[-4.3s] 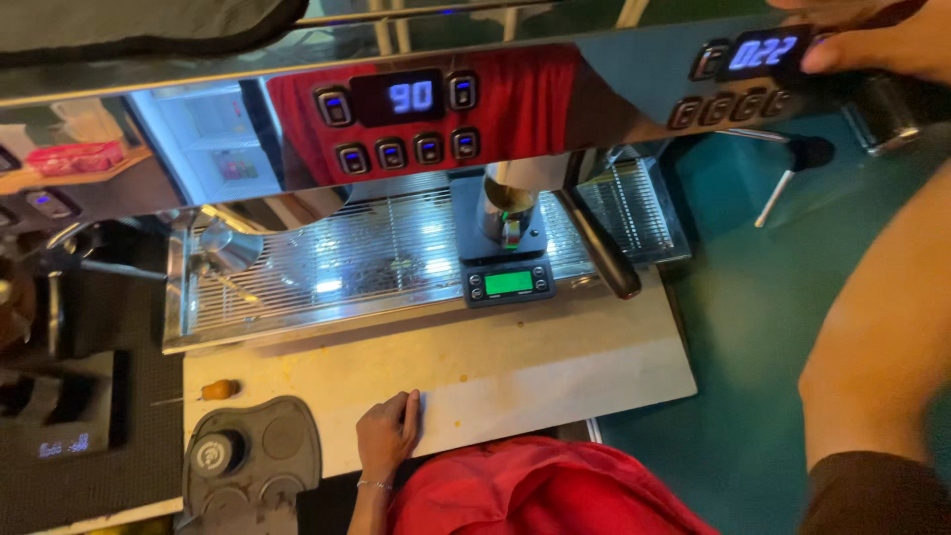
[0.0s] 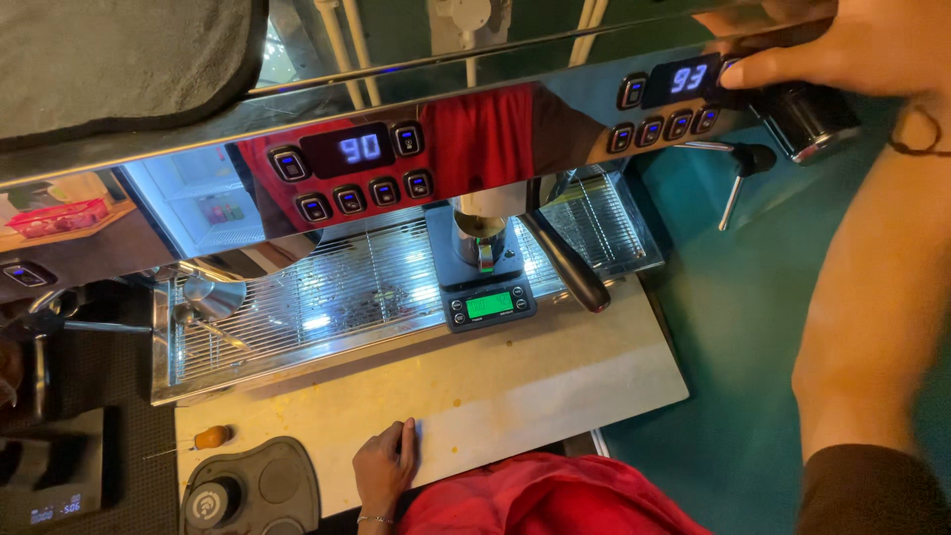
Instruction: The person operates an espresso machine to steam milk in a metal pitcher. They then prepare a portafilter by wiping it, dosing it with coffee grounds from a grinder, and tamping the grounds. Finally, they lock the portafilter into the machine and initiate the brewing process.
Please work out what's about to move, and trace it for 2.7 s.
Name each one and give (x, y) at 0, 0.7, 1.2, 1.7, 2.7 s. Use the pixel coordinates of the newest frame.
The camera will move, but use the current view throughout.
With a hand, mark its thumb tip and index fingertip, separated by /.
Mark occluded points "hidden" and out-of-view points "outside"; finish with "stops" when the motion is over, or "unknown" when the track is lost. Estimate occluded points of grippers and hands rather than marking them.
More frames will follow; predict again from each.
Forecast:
black digital scale with green display: (480, 275) (480, 275) (480, 275) (481, 278) (370, 310)
small metal espresso pitcher: (480, 236) (480, 236) (480, 236) (480, 236) (357, 263)
left hand: (412, 433)/(404, 459) (416, 423)/(408, 448) (420, 430)/(411, 447) (445, 348)/(422, 322) (342, 369)/(324, 346)

